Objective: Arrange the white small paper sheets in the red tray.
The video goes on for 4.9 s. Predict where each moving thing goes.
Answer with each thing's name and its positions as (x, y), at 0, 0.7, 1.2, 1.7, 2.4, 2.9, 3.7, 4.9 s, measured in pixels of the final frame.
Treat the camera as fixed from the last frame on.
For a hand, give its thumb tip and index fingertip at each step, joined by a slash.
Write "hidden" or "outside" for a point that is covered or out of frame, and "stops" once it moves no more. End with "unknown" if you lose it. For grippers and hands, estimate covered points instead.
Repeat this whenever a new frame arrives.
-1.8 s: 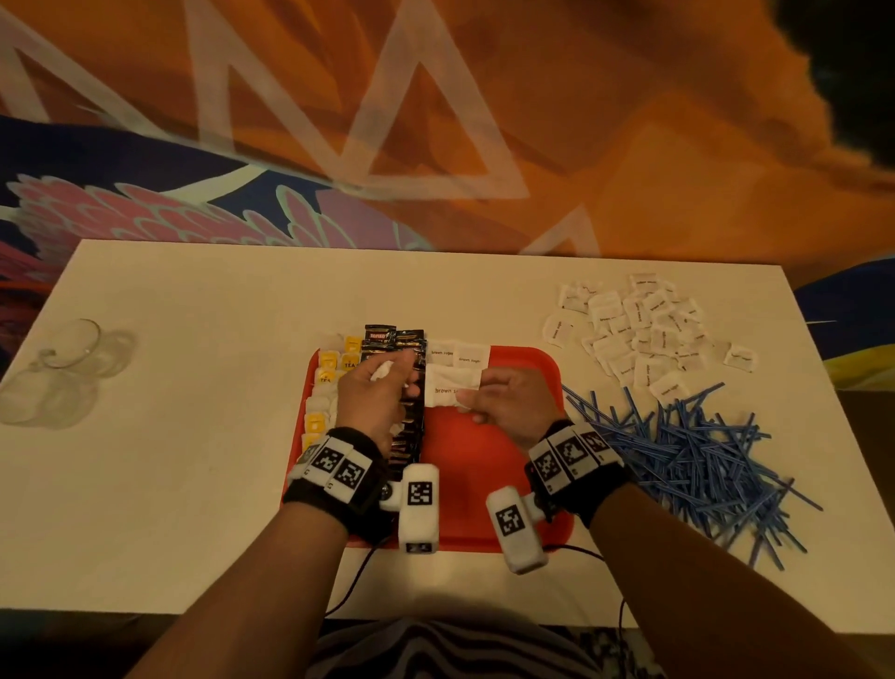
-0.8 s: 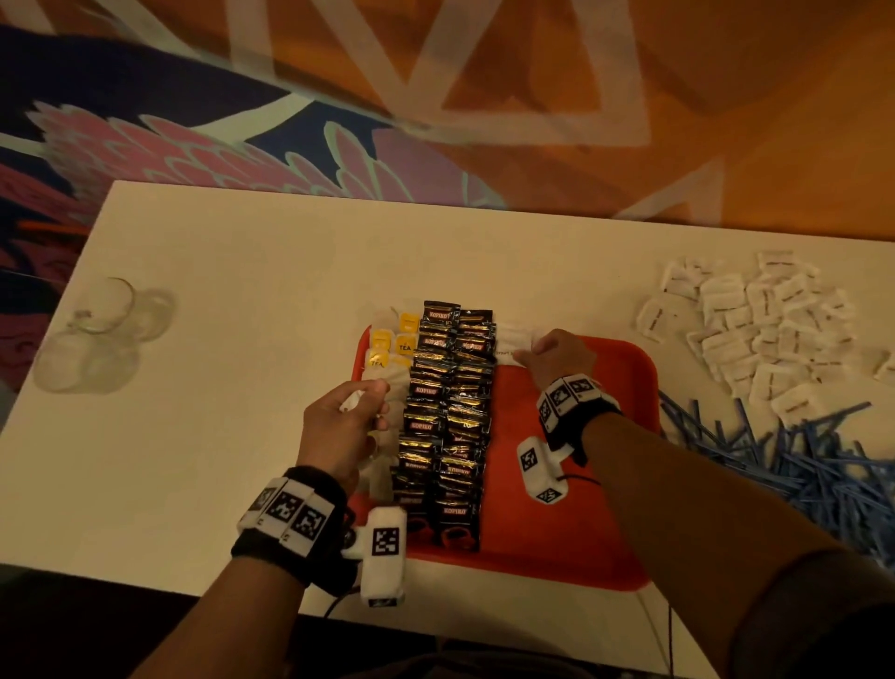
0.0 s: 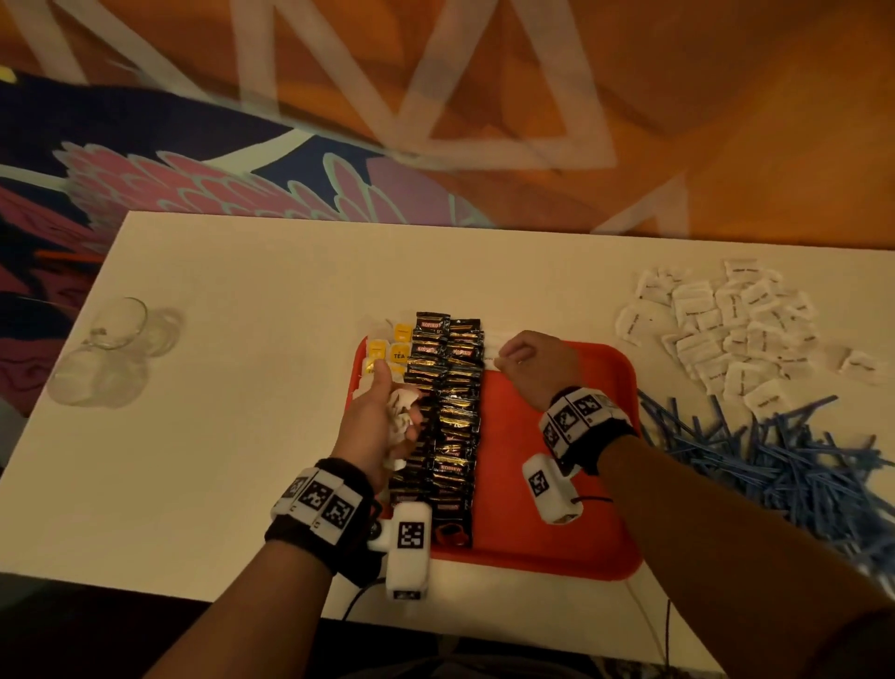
white paper packet: hidden (550, 393) (547, 410) (537, 424) (520, 390) (534, 362) (528, 357) hidden
bunch of white paper packets: (401, 413) (499, 396) hidden hidden hidden (431, 414) (426, 412) (486, 445)
left hand: (379, 359)/(419, 394) (538, 391)/(538, 394) (525, 377)/(526, 382) (518, 381)/(523, 390) (492, 352)/(502, 368) (441, 357)/(453, 362) (427, 373)/(445, 370) (515, 372)/(517, 371)
right hand: (499, 357)/(500, 357) (549, 401)/(554, 387) (539, 390)/(550, 388) (538, 389)/(537, 394) (529, 401)/(530, 395) (541, 371)/(547, 368) (533, 375)/(523, 362) (523, 403)/(533, 386)

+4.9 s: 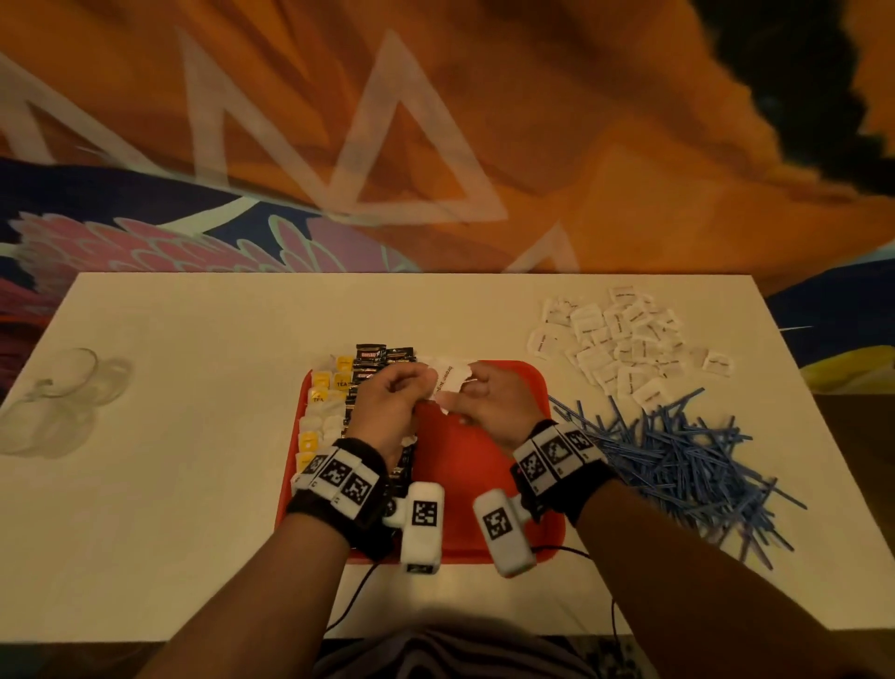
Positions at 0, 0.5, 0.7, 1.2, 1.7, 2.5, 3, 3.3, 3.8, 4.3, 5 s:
white paper packet: (450, 381) (438, 402) (437, 399) (425, 398) (415, 394) (436, 381) stops
white paper packet: hidden hidden hidden hidden hidden hidden (366, 424) (405, 411) (451, 391) (454, 409) (437, 400)
bunch of white paper packets: (410, 438) (401, 450) (403, 456) hidden hidden hidden hidden hidden hidden hidden hidden
left hand: (430, 376)/(431, 375) (418, 374)/(426, 383) (414, 374)/(425, 386) (403, 371)/(416, 387) (384, 379)/(395, 387) (336, 399)/(351, 406) (345, 377)/(378, 389) (398, 377)/(416, 383) (446, 393)/(448, 370) (450, 395)/(452, 391) (428, 398)/(431, 394)
right hand: (437, 400)/(443, 384) (443, 391)/(441, 395) (446, 382)/(437, 393) (427, 403)/(426, 403) (429, 402)/(431, 401) (441, 385)/(452, 391) (417, 395)/(429, 393) (405, 420)/(412, 411) (455, 385)/(464, 386) (451, 411)/(454, 392) (446, 380)/(450, 390)

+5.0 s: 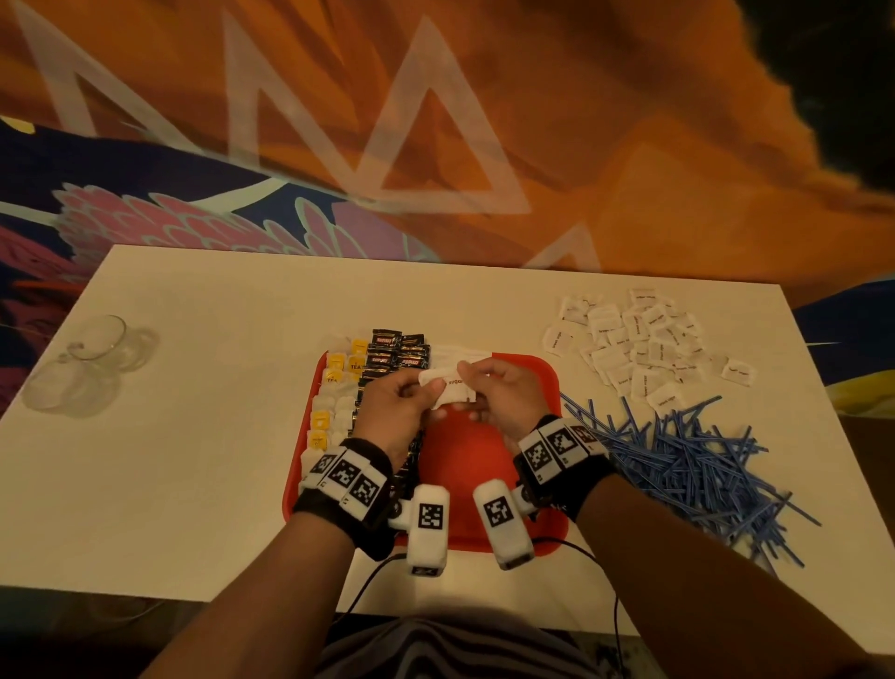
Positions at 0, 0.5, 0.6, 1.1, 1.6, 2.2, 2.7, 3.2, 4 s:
white paper packet: (447, 385) (447, 394) (448, 398) (472, 374) (471, 378) (468, 376) (475, 374) stops
bunch of white paper packets: hidden hidden hidden hidden hidden hidden (642, 376) (651, 368) (637, 343)
left hand: (439, 383)/(443, 379) (436, 388)/(438, 384) (433, 380)/(438, 382) (394, 366)/(400, 372) (383, 380)/(390, 385) (367, 389)/(374, 394) (520, 403)/(514, 405) (670, 393)/(650, 350) (631, 355)/(628, 351)
right hand: (458, 366)/(461, 376) (449, 402)/(452, 395) (451, 406)/(454, 402) (475, 380)/(484, 379) (477, 379)/(489, 379) (461, 385)/(460, 372) (546, 440)/(541, 433) (664, 471)/(659, 468) (678, 422)/(680, 422)

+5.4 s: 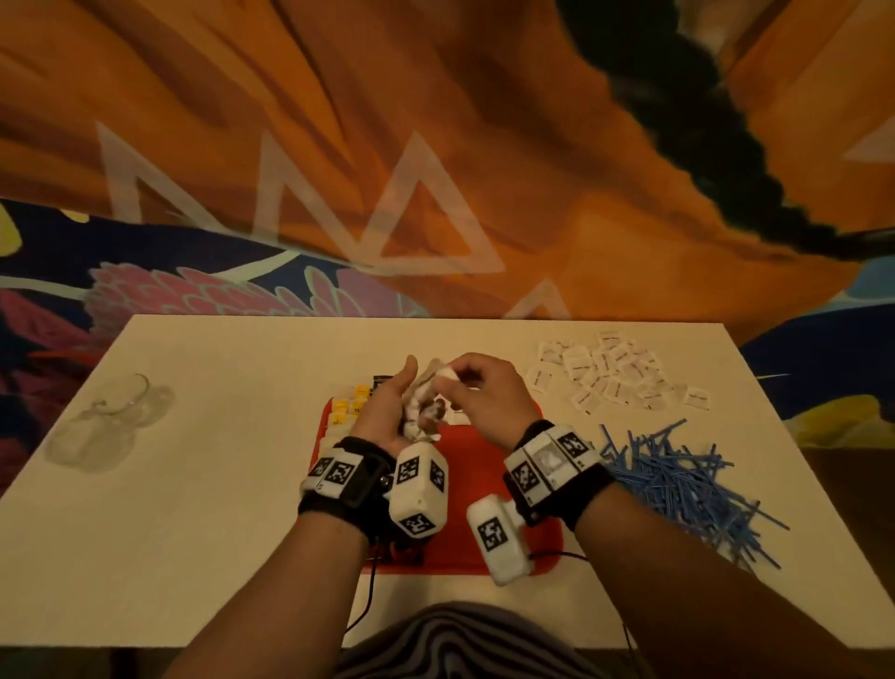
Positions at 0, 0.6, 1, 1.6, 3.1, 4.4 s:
white paper packet: (446, 375) (400, 381) (430, 383) (451, 421) (439, 398) (439, 398)
bunch of white paper packets: (421, 406) (361, 399) (380, 396) (399, 428) (385, 432) (440, 433)
left hand: (421, 352)/(443, 374) (406, 389)/(396, 398) (422, 391)/(415, 394) (409, 391)/(413, 412) (380, 382)/(405, 415) (454, 391)/(449, 398)
right hand: (435, 382)/(439, 383) (404, 383)/(408, 379) (419, 389)/(424, 385) (456, 422)/(459, 422) (433, 405)/(430, 400) (463, 404)/(470, 415)

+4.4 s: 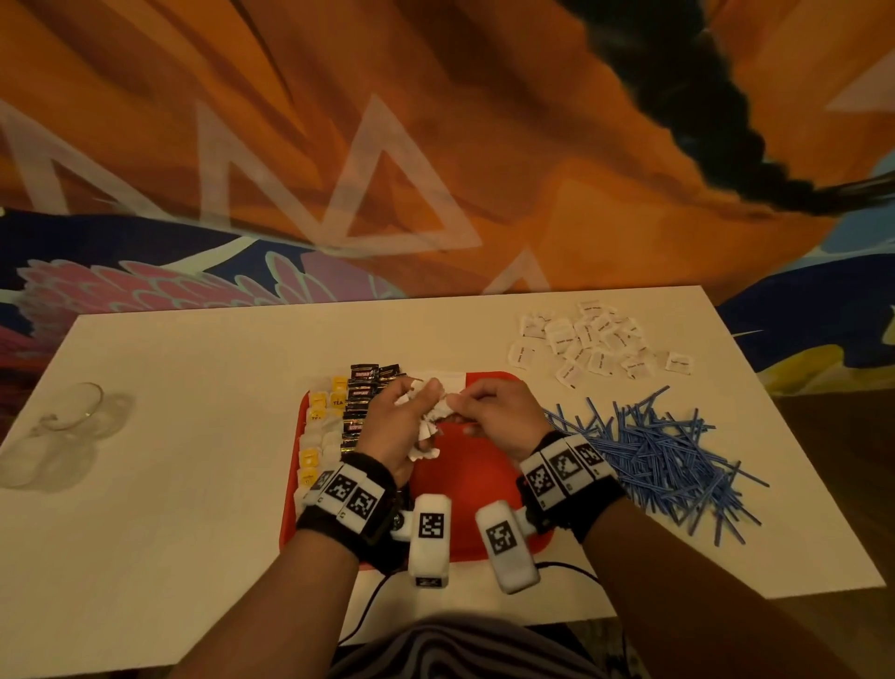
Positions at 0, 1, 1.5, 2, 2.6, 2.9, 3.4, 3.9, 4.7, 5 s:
white paper packet: (442, 406) (461, 387) (460, 395) (449, 413) (450, 402) (450, 399) (447, 386) stops
bunch of white paper packets: (424, 431) (420, 397) (422, 422) (385, 408) (354, 443) (359, 447) (377, 440) (419, 432) (407, 426) (405, 433)
left hand: (436, 384)/(431, 391) (448, 390)/(450, 385) (453, 397)/(446, 391) (404, 387)/(412, 396) (368, 412)/(372, 419) (371, 411)/(375, 419) (370, 385)/(392, 411) (413, 364)/(450, 413) (436, 394)/(431, 394) (433, 399)/(428, 403)
right hand: (446, 397)/(454, 408) (459, 396)/(461, 385) (468, 376)/(466, 380) (459, 412)/(465, 411) (454, 402)/(465, 407) (451, 406)/(450, 396) (437, 399)/(440, 392) (432, 395)/(436, 397) (465, 373)/(470, 379) (442, 388)/(450, 402)

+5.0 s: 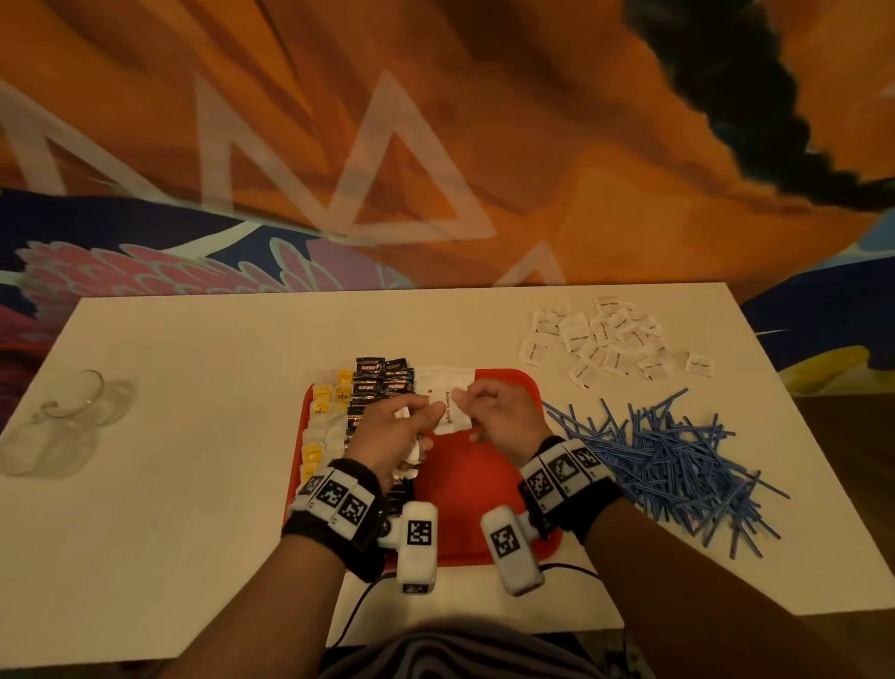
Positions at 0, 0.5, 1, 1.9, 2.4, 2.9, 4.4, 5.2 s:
white paper packet: (450, 412) (434, 410) (427, 410) (435, 406) (432, 403) (422, 396) hidden hidden
bunch of white paper packets: (411, 437) (401, 436) (401, 437) (332, 450) (342, 462) (372, 449) (426, 450) (422, 449)
left hand: (442, 402)/(436, 405) (419, 385)/(420, 393) (413, 379)/(418, 394) (338, 410)/(352, 427) (342, 414)/(356, 430) (349, 387)/(387, 416) (461, 406)/(455, 415) (434, 381)/(440, 405)
right hand: (451, 391)/(459, 405) (446, 403)/(456, 416) (434, 416)/(440, 415) (440, 408)/(448, 408) (435, 409)/(437, 402) (415, 395)/(419, 396) (473, 383)/(476, 389) (461, 388)/(450, 402)

